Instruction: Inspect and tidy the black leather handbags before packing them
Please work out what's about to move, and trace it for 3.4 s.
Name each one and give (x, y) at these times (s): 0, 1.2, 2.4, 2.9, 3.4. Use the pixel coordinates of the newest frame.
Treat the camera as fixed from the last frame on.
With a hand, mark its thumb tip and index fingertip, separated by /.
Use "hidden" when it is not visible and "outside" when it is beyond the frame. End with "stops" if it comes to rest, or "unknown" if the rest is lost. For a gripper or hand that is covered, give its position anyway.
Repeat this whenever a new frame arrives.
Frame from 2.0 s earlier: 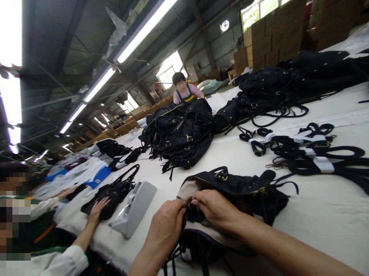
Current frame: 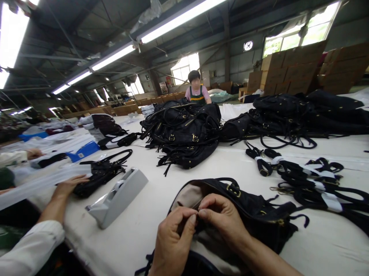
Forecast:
black leather handbag: (228, 230) (224, 233) (223, 237) (222, 256) outside
left hand: (195, 218)/(198, 215) (195, 216)/(198, 225) (188, 212)/(184, 201) (171, 251)/(167, 253) (120, 272)/outside
right hand: (199, 215)/(203, 212) (201, 217)/(200, 224) (204, 207)/(197, 208) outside outside/(273, 231)

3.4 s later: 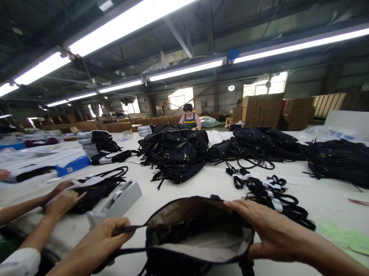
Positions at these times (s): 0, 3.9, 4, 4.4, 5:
black leather handbag: (199, 238) (189, 210) (190, 208) (194, 207) (197, 207)
right hand: (250, 251)/(226, 205) (251, 215)/(246, 206) (250, 215)/(248, 204) (248, 218)/(239, 205) (250, 225)/(245, 223)

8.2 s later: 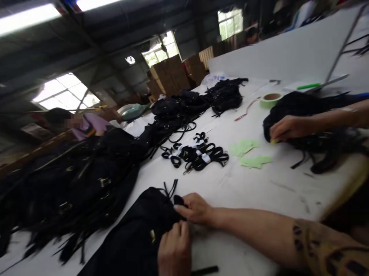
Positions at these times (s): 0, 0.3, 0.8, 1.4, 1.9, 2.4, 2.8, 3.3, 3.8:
black leather handbag: (135, 238) (128, 254) (128, 253) (135, 256) (136, 259) (139, 246) (133, 254) (142, 257) (154, 263)
right hand: (173, 212)/(184, 217) (177, 203)/(185, 211) (177, 199)/(183, 205) (179, 194)/(183, 200) (182, 187)/(187, 194) (187, 175)/(187, 179) (179, 199)/(179, 191) (176, 202)/(172, 194) (174, 198)/(174, 199)

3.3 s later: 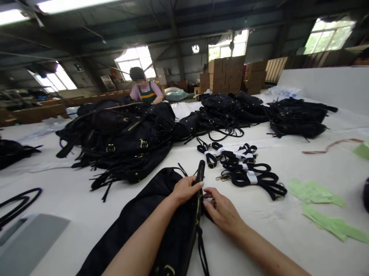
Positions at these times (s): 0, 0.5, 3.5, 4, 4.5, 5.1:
black leather handbag: (147, 226) (150, 243) (65, 125) stops
black leather handbag: (187, 126) (187, 126) (187, 129) (188, 98) (168, 234) (168, 253)
right hand: (206, 203)/(203, 192) (204, 197)/(203, 197) (182, 130)/(186, 131) (184, 42)/(188, 50) (207, 194)/(201, 184) (157, 264)/(151, 233)

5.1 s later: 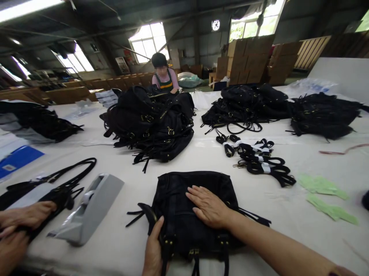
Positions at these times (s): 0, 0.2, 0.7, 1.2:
black leather handbag: (195, 211) (196, 214) (189, 192) (198, 201)
left hand: (167, 218)/(171, 213) (167, 219)/(172, 212) (142, 200)/(157, 193) (174, 201)/(174, 196)
right hand: (195, 212)/(188, 195) (204, 257)/(192, 210) (223, 201)/(215, 198) (218, 181)/(221, 184)

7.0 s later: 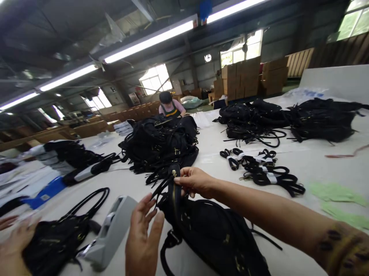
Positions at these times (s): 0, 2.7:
black leather handbag: (213, 234) (216, 212)
right hand: (174, 181)/(179, 182) (261, 240)/(259, 248)

